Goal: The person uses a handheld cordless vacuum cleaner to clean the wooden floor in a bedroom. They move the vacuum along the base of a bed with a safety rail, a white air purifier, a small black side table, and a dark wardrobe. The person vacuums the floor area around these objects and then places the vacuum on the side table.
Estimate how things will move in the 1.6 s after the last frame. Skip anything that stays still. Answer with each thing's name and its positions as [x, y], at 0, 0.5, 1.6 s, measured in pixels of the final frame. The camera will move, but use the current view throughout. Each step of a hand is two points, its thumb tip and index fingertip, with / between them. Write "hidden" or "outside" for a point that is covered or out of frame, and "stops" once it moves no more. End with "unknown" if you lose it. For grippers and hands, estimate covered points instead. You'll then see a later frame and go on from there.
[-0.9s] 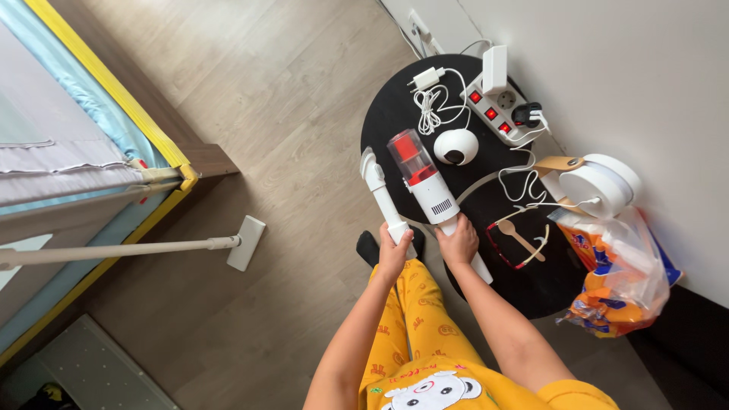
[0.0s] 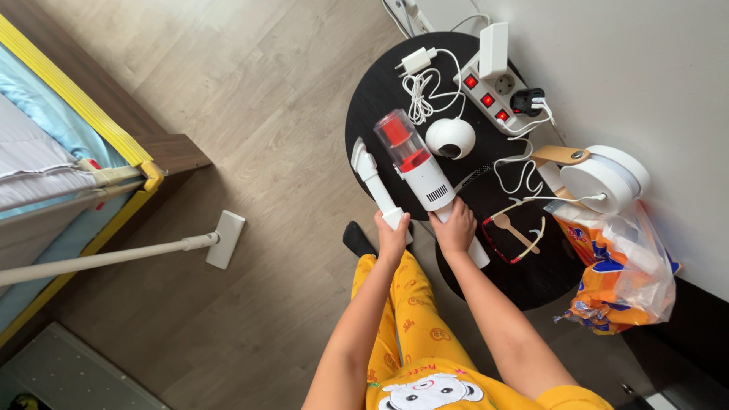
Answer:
left hand: [407, 215]/[387, 210] [412, 212]/[385, 205] [399, 226]/[365, 221]
right hand: [430, 214]/[455, 198] [433, 218]/[457, 199] [446, 222]/[477, 202]

